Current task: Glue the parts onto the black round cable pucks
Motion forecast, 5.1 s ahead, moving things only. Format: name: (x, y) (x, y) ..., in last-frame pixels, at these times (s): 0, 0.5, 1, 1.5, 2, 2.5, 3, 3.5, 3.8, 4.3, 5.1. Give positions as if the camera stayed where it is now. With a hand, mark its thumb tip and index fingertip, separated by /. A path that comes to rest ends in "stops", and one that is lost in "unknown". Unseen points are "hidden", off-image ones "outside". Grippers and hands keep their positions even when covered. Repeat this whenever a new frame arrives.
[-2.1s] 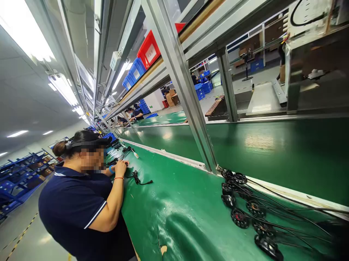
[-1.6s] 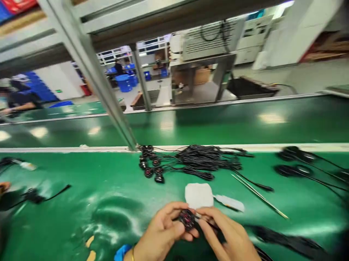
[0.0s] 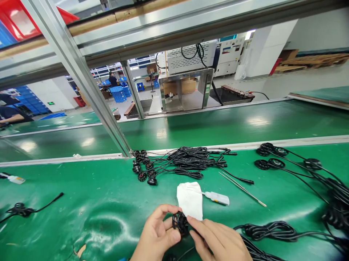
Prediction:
black round puck with cable: (181, 223) (181, 223) (182, 223) (182, 221) (185, 227) (183, 227) (187, 228) (188, 227) (187, 226) (186, 227) (182, 228)
left hand: (178, 233)/(175, 212) (179, 229)/(178, 211) (179, 230)/(178, 213) (180, 231)/(181, 209) (182, 232)/(185, 215) (177, 229)/(184, 213) (188, 242)/(185, 216) (185, 232)/(186, 215) (186, 235)/(185, 217) (188, 230)/(185, 221) (188, 233)/(184, 223)
right hand: (197, 230)/(187, 220) (195, 230)/(186, 223) (199, 231)/(187, 225) (198, 227)/(198, 232) (199, 225)/(201, 234) (203, 227)/(200, 233) (200, 232)/(199, 241) (199, 232)/(198, 242) (200, 229)/(202, 242) (197, 233)/(197, 244) (194, 236)/(192, 243)

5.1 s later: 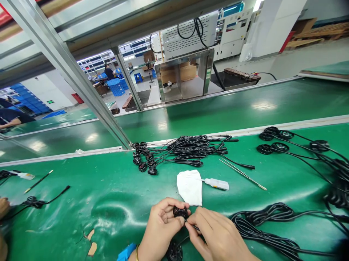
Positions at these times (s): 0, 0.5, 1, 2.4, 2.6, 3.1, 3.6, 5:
small white glue bottle: (218, 184) (218, 184) (218, 184) (218, 184) (218, 184) (218, 184) (224, 176) (221, 185)
left hand: (186, 217)/(183, 208) (185, 216)/(184, 197) (186, 217)/(185, 198) (186, 222)/(180, 206) (185, 222)/(181, 206) (188, 230)/(183, 212) (188, 228)/(182, 211) (187, 220)/(181, 206)
right hand: (192, 220)/(191, 226) (195, 214)/(194, 223) (194, 217)/(194, 225) (194, 221)/(191, 226) (194, 221)/(192, 226) (203, 198)/(202, 190) (212, 176)/(212, 174) (210, 187)/(211, 179)

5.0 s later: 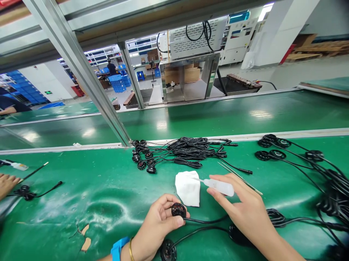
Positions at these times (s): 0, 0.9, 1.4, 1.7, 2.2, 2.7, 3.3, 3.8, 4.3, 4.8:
small white glue bottle: (221, 187) (216, 189) (217, 189) (217, 190) (219, 192) (218, 192) (230, 217) (226, 221) (228, 227) (229, 228)
right hand: (210, 188)/(210, 180) (208, 191)/(207, 182) (208, 191)/(208, 181) (208, 192)/(208, 182) (208, 194)/(208, 183) (209, 193)/(209, 184) (225, 218)/(218, 208) (222, 221)/(214, 212) (219, 228)/(212, 218) (220, 233)/(212, 218)

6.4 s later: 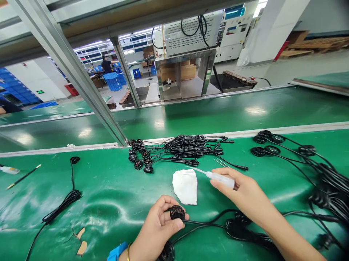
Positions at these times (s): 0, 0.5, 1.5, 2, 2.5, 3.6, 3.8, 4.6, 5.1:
black round puck with cable: (177, 213) (178, 214) (176, 215) (179, 221) (178, 211) (176, 212) (177, 211) (175, 208) (174, 209)
small white glue bottle: (222, 180) (213, 187) stops
long metal tweezers: (221, 162) (221, 162) (221, 162) (221, 162) (221, 162) (204, 225) (204, 232) (188, 231) (206, 208)
left hand: (185, 221)/(177, 209) (184, 223)/(177, 210) (181, 225)/(177, 211) (179, 230)/(178, 213) (182, 224)/(175, 203) (181, 221)/(181, 206) (182, 220)/(182, 208) (183, 221)/(182, 212) (180, 218)/(181, 206)
right hand: (212, 180)/(212, 176) (206, 190)/(204, 184) (191, 221)/(187, 225) (192, 225)/(192, 230) (206, 193)/(205, 186) (197, 221)/(193, 223) (195, 224)/(190, 228) (184, 222)/(177, 225) (196, 210)/(190, 211)

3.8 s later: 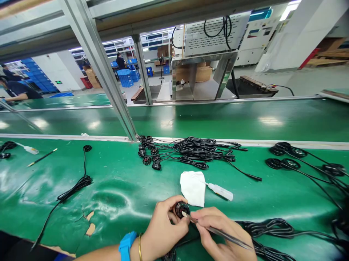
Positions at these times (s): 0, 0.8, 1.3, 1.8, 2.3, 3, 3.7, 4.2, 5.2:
black round puck with cable: (182, 210) (180, 207) (179, 208) (177, 207) (179, 206) (181, 209) (179, 198) stops
long metal tweezers: (219, 232) (198, 228) (217, 210) (240, 169) (244, 184) stops
black round puck with cable: (170, 255) (170, 255) (170, 255) (170, 255) (170, 255) (170, 255) (175, 234) (180, 219) (171, 226)
left hand: (188, 220)/(188, 208) (189, 220)/(188, 211) (186, 217)/(187, 206) (185, 215)/(183, 199) (184, 213)/(185, 201) (186, 213)/(193, 206) (181, 222)/(183, 196) (185, 223)/(191, 212) (182, 247)/(182, 226)
right hand: (203, 225)/(199, 227) (192, 221)/(185, 222) (205, 211)/(199, 211) (248, 177)/(245, 179) (198, 216)/(196, 221) (196, 218)/(199, 228) (189, 235)/(187, 239) (196, 226)/(197, 233) (204, 212)/(200, 213)

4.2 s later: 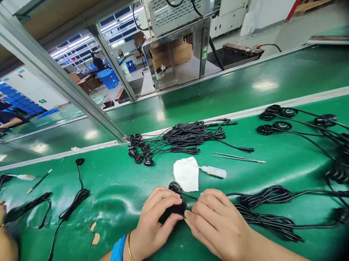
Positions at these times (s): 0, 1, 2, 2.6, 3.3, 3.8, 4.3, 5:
black round puck with cable: (177, 210) (173, 217) hidden hidden hidden hidden hidden hidden
black round puck with cable: hidden hidden (137, 154) (134, 160) (165, 186) (169, 187) (170, 189) (172, 193)
left hand: (179, 214)/(181, 203) (183, 237)/(180, 217) (136, 157)/(134, 152) (131, 161)/(132, 155) (157, 197)/(161, 181) (160, 196)/(165, 180) (167, 201)/(168, 182) (167, 199)/(174, 182)
right hand: (189, 215)/(191, 222) (194, 201)/(191, 202) (182, 139)/(181, 139) (222, 157)/(220, 151) (192, 205)/(176, 194) (182, 202)/(170, 188) (184, 203)/(174, 191) (194, 197)/(185, 191)

